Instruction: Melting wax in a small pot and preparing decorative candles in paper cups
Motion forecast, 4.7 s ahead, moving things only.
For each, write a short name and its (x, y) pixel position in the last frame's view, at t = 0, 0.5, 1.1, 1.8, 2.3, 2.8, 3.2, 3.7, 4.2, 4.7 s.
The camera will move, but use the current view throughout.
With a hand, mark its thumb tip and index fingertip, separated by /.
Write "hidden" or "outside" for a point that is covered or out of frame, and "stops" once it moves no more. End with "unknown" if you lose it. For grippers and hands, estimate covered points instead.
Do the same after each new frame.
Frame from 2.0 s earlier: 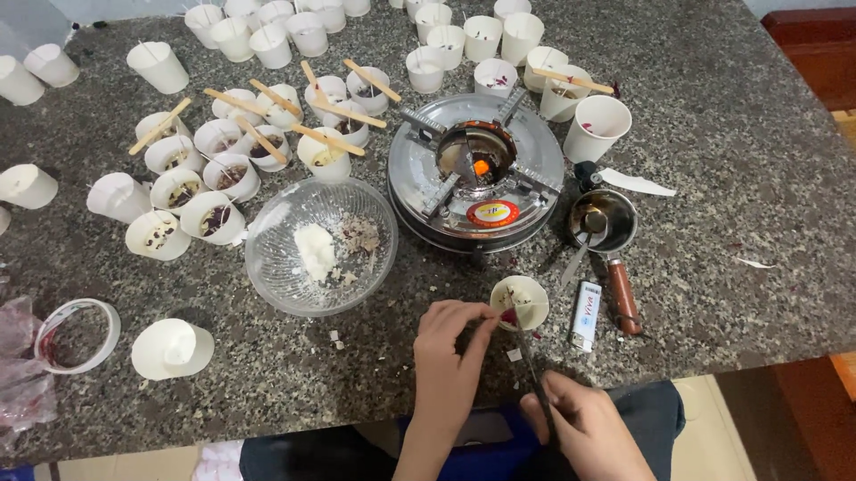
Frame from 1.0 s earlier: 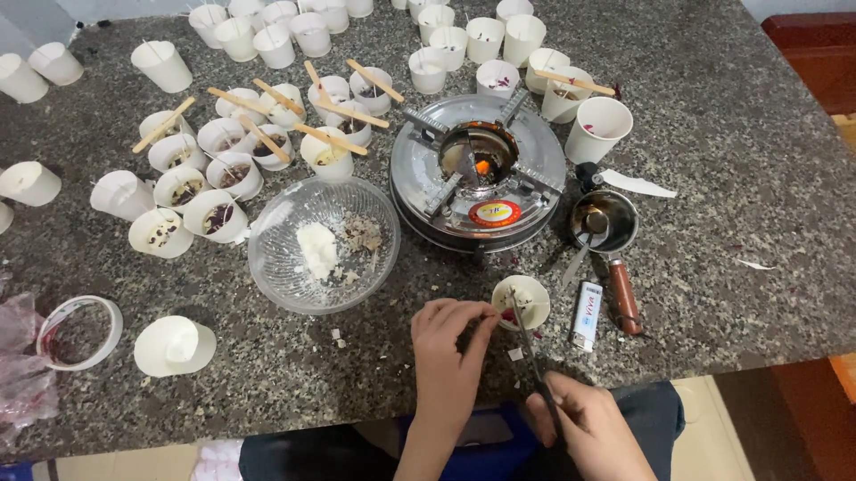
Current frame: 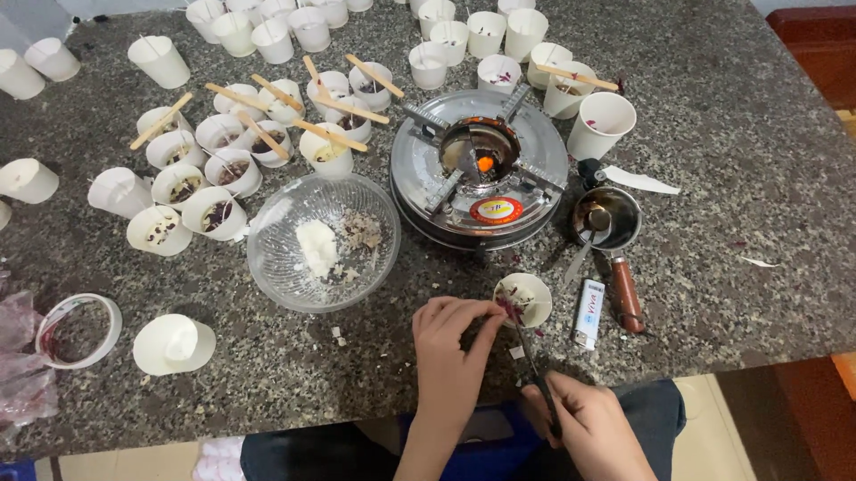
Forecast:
black-handled scissors: (535, 366) (534, 367) (534, 370) (538, 372) (573, 341) (575, 347) (652, 350) (753, 334) (726, 286) (732, 268)
left hand: (501, 317)/(500, 313) (505, 318)/(503, 313) (505, 317)/(504, 314) (507, 321)/(504, 315) (513, 298)/(512, 290) (529, 311)/(527, 300) (517, 303)/(521, 294) (509, 298)/(531, 275) (528, 343)/(494, 269) (530, 333)/(494, 261)
right hand: (526, 383)/(555, 427) (523, 385)/(555, 427) (525, 392)/(553, 431) (544, 384)/(562, 433) (602, 343)/(573, 404) (609, 319)/(603, 393) (696, 335)/(672, 411) (798, 375)/(677, 383) (730, 304)/(754, 308) (693, 276)/(709, 257)

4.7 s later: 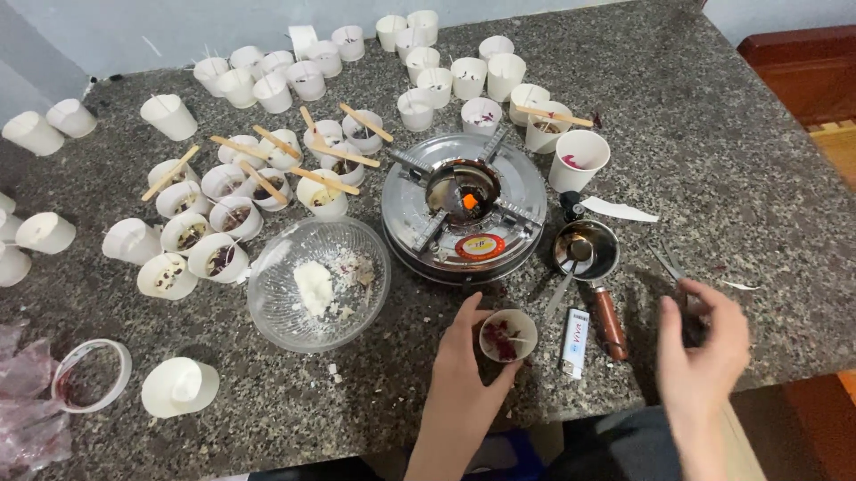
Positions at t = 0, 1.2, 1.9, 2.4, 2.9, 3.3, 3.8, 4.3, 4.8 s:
paper cup with wick and petal bits: (508, 337) (379, 91) (368, 104) stops
small metal pot with wooden handle: (586, 253) (586, 253) (588, 255) (565, 190) (466, 183) stops
metal spoon: (567, 278) (567, 278) (574, 281) (548, 222) (443, 220) (446, 219) (468, 201) (496, 177) (364, 291)
left hand: (515, 362)/(480, 293) (379, 103)/(341, 52) (358, 171)/(349, 141) (420, 361)/(419, 349) (418, 354)/(420, 346) (420, 357)/(421, 349) (420, 357)/(421, 349) (284, 318)/(271, 307) (293, 283)/(262, 263)
right hand: (669, 302)/(684, 283) (602, 328)/(624, 310) (616, 320)/(629, 341) (596, 259)/(602, 284) (492, 236)/(515, 253) (493, 248)/(526, 247) (473, 243)/(515, 208) (529, 173)/(507, 170) (382, 290)/(376, 283)

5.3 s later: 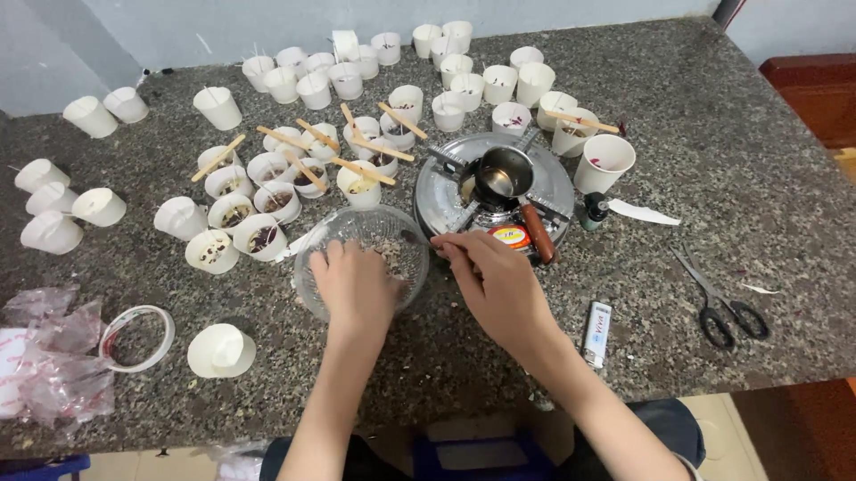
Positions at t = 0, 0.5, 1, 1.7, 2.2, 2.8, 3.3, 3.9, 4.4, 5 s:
metal spoon: (420, 257) (403, 260) (389, 262) (394, 299) (399, 302) (412, 278) (536, 169) (466, 231) (426, 302) (414, 316)
clear plastic bowl: (361, 265) (361, 265) (361, 265) (360, 275) (359, 276) (369, 273) (386, 280) stops
large white wax chunk: (349, 270) (349, 270) (349, 270) (349, 270) (349, 270) (361, 277) (377, 280) stops
left hand: (387, 282)/(372, 280) (359, 272)/(357, 279) (342, 264)/(342, 271) (401, 343)/(364, 308) (386, 332)/(368, 315) (399, 336)/(354, 331) (407, 338)/(369, 335) (401, 339)/(381, 324) (401, 341)/(380, 325) (401, 338)/(369, 320)
right hand: (445, 248)/(436, 244) (410, 253)/(405, 248) (404, 270)/(403, 265) (420, 287)/(408, 287) (433, 278)/(415, 293) (457, 260)/(433, 270) (592, 167)/(564, 166) (530, 224)/(497, 222) (452, 289)/(438, 298) (452, 293)/(432, 309)

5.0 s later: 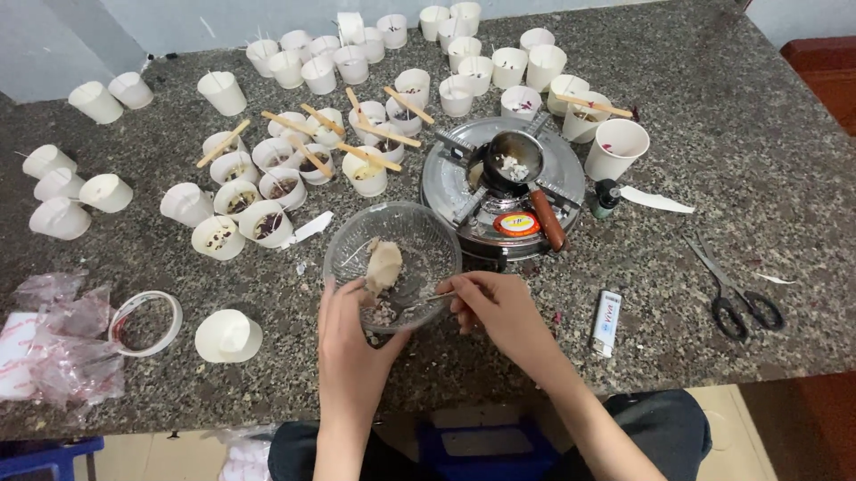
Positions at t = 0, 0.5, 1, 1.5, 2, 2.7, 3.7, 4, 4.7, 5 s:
metal spoon: (420, 302) (460, 227) (546, 158) (420, 272) (405, 306) (394, 278) (390, 290) (402, 296) (451, 235) (550, 140)
small white wax piece: hidden hidden hidden hidden hidden hidden (378, 315) (378, 315) (423, 253) (518, 147)
left hand: (407, 324)/(375, 305) (411, 321)/(361, 278) (410, 321)/(369, 279) (389, 311)/(355, 276) (378, 261)/(365, 249) (371, 260)/(372, 253) (370, 258)/(370, 249) (371, 256)/(371, 248) (368, 261)/(371, 252) (373, 264)/(374, 256)
right hand: (459, 279)/(438, 295) (532, 219)/(498, 220) (579, 176)/(570, 166) (459, 268)/(453, 255) (419, 305)/(411, 303) (423, 287)/(412, 287) (408, 271)/(400, 278) (415, 272)/(407, 283) (502, 206)/(489, 210) (591, 122)/(571, 125)

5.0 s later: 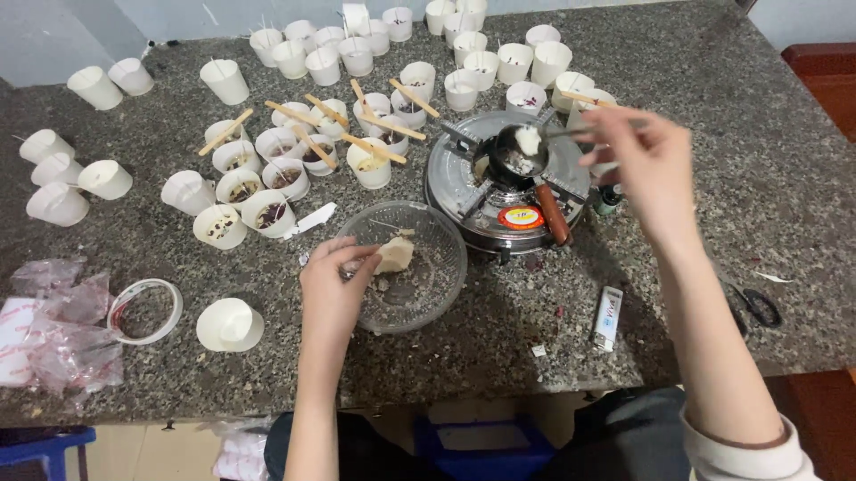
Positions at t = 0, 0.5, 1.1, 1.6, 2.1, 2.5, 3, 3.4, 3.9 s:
metal spoon: (559, 134) (459, 242) (411, 276) (405, 268) (415, 278) (398, 273) (428, 261) (420, 294) (412, 308)
right hand: (601, 116)/(580, 119) (495, 243)/(477, 242) (433, 291)/(427, 290) (401, 254)/(428, 276) (435, 288)/(426, 285) (420, 290)/(418, 279) (442, 252)/(438, 252) (450, 277)/(439, 282) (444, 287)/(423, 303)

